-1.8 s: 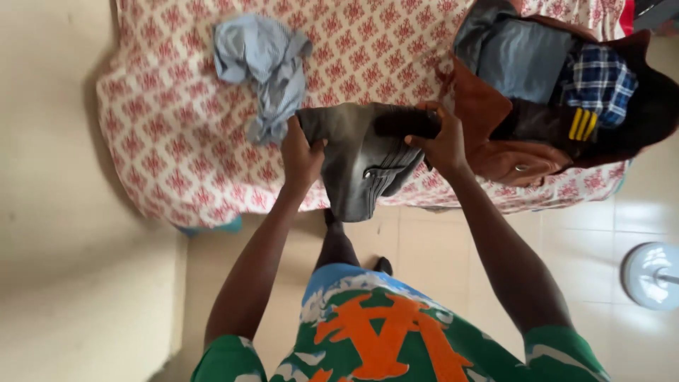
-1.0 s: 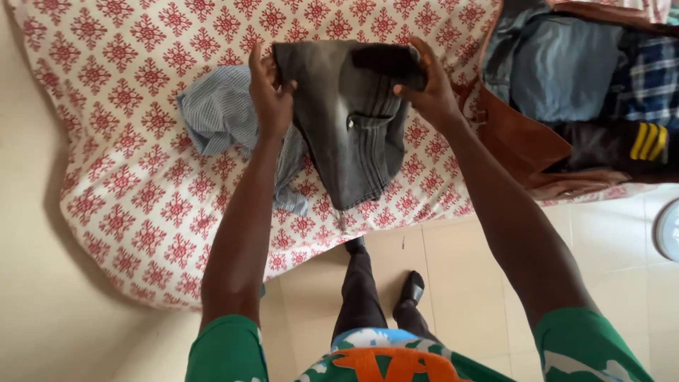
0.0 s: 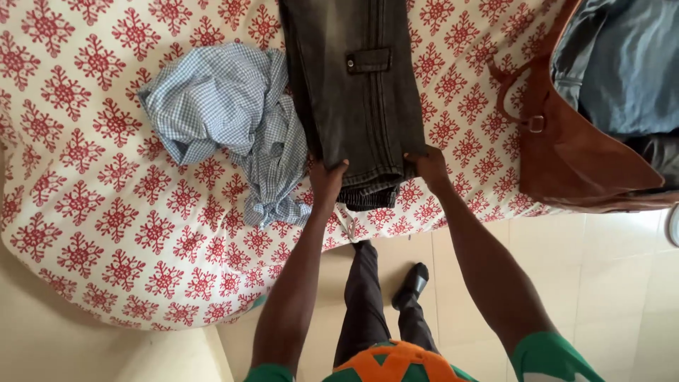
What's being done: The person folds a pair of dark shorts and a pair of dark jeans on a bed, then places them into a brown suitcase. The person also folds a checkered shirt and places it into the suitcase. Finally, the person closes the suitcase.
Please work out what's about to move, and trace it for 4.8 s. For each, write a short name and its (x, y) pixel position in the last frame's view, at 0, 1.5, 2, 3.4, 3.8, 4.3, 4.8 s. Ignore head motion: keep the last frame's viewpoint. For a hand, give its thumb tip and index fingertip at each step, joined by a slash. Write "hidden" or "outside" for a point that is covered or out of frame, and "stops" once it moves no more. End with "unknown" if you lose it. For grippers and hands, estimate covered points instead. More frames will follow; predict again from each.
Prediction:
dark grey cargo jeans: (353, 90) (348, 100) (352, 106) (355, 63) (354, 58) (353, 95) (348, 130)
left hand: (348, 164)/(340, 160) (331, 174)/(326, 176) (343, 194)/(327, 180) (391, 151)/(362, 94) (390, 148)/(361, 90) (394, 150)/(363, 96) (355, 211)/(342, 210)
right hand: (406, 153)/(407, 149) (367, 170)/(373, 175) (394, 183)/(400, 182) (381, 22)/(378, 10) (397, 110)/(411, 93) (396, 146)/(407, 135) (385, 204)/(390, 204)

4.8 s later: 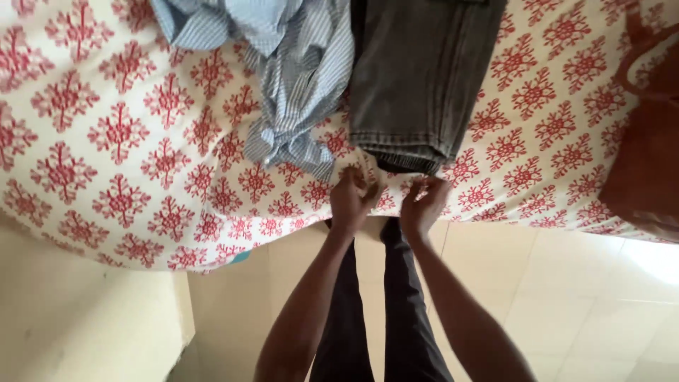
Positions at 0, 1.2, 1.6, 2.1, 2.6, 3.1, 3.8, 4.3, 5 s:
dark grey cargo jeans: (416, 64) (416, 64) (416, 64) (416, 64) (416, 64) (428, 15) (431, 12) stops
left hand: (379, 179)/(363, 175) (347, 186)/(348, 187) (336, 194)/(339, 197) (319, 188)/(323, 186) (302, 158)/(294, 145) (370, 121)/(358, 82) (405, 136)/(415, 97) (355, 104)/(353, 95) (375, 49)/(375, 47)
right hand: (417, 180)/(424, 183) (341, 215)/(340, 204) (339, 200)/(332, 179) (334, 189)/(330, 177) (316, 101)/(310, 105) outside (363, 23)/outside (403, 78)/(405, 57) (410, 65)/(425, 42)

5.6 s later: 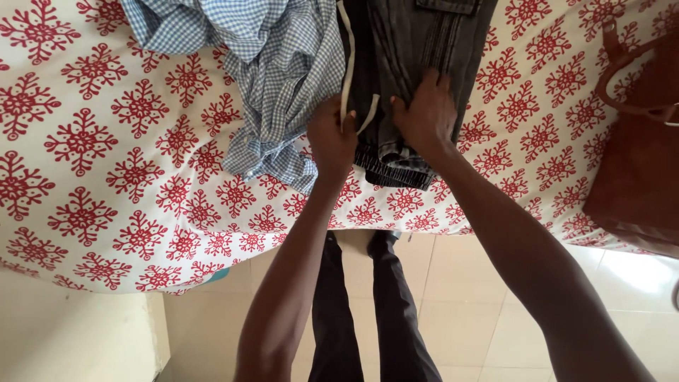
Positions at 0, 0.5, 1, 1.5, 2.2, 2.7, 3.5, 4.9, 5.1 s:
dark grey cargo jeans: (419, 58) (422, 58) (417, 71) (414, 70) (428, 101) outside outside (435, 8) (480, 14)
left hand: (350, 110)/(346, 98) (374, 124)/(365, 100) (364, 127)/(342, 128) (363, 133)/(358, 123) (376, 199)/(378, 200) outside (408, 35)/outside (368, 65)/(372, 80) (375, 82)/(375, 94)
right hand: (396, 100)/(426, 78) (390, 118)/(415, 79) (438, 141)/(465, 136) (432, 145)/(424, 150) (471, 200)/(457, 195) outside (414, 29)/outside (476, 62)/(477, 86) (514, 66)/(520, 71)

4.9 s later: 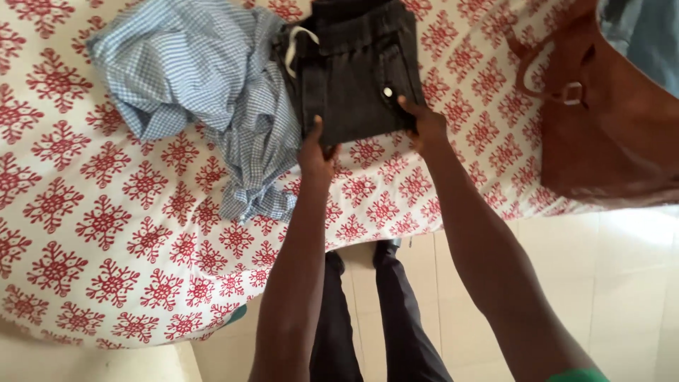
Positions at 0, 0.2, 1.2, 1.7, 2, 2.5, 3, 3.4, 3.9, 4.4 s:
dark grey cargo jeans: (352, 74) (374, 78) (557, 102) outside (663, 32) (614, 43) (635, 50) outside (675, 61) outside
left hand: (318, 119)/(326, 128) (327, 131)/(331, 139) (436, 137)/(448, 113) outside outside (573, 20)/(539, 35) (603, 19)/(592, 30) outside outside outside
right hand: (404, 99)/(412, 116) (426, 101)/(433, 103) outside outside outside outside outside outside outside outside

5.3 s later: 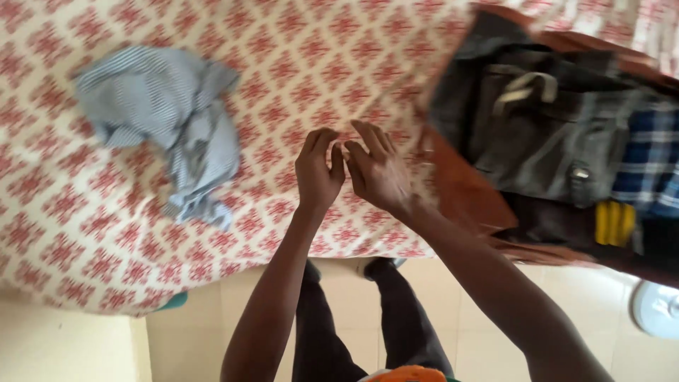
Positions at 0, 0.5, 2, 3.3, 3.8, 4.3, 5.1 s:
light blue checkered shirt: (168, 117) (168, 117) (304, 267) outside outside outside outside
left hand: (336, 144)/(339, 134) (205, 185)/(204, 179) (223, 226)/(242, 210) outside outside outside outside
right hand: (349, 155)/(348, 141) (252, 162)/(247, 154) (417, 338)/(436, 312) outside (511, 367)/(512, 349) outside outside

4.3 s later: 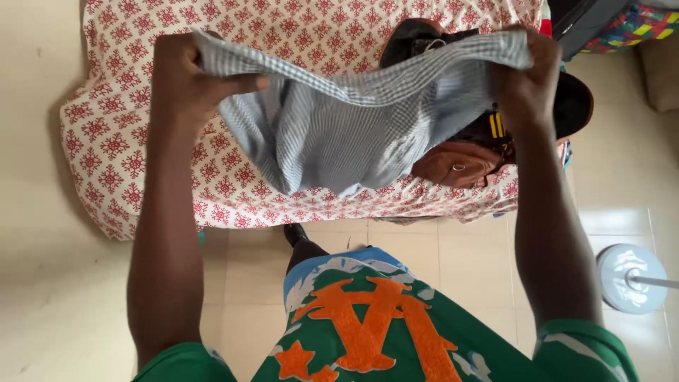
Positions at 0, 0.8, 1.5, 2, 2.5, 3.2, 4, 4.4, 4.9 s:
light blue checkered shirt: (350, 117) (343, 98) (318, 153) (325, 111) (279, 107) (216, 134) (190, 157) (210, 145) (219, 134)
left hand: (261, 69)/(244, 64) (274, 79)/(271, 85) (293, 72)/(312, 68) (271, 97)/(267, 78) (224, 95)/(197, 76) (133, 152)/(113, 156) (58, 202)/(56, 160) (127, 122)/(138, 124) (234, 186)/(184, 111)
right hand: (489, 59)/(491, 36) (401, 43)/(396, 40) (326, 95)/(328, 78) (364, 49)/(350, 36) (346, 22)/(346, 4) (246, 42)/(234, 27) (265, 79)/(203, 44) (227, 68)/(179, 40) (217, 65)/(171, 40)

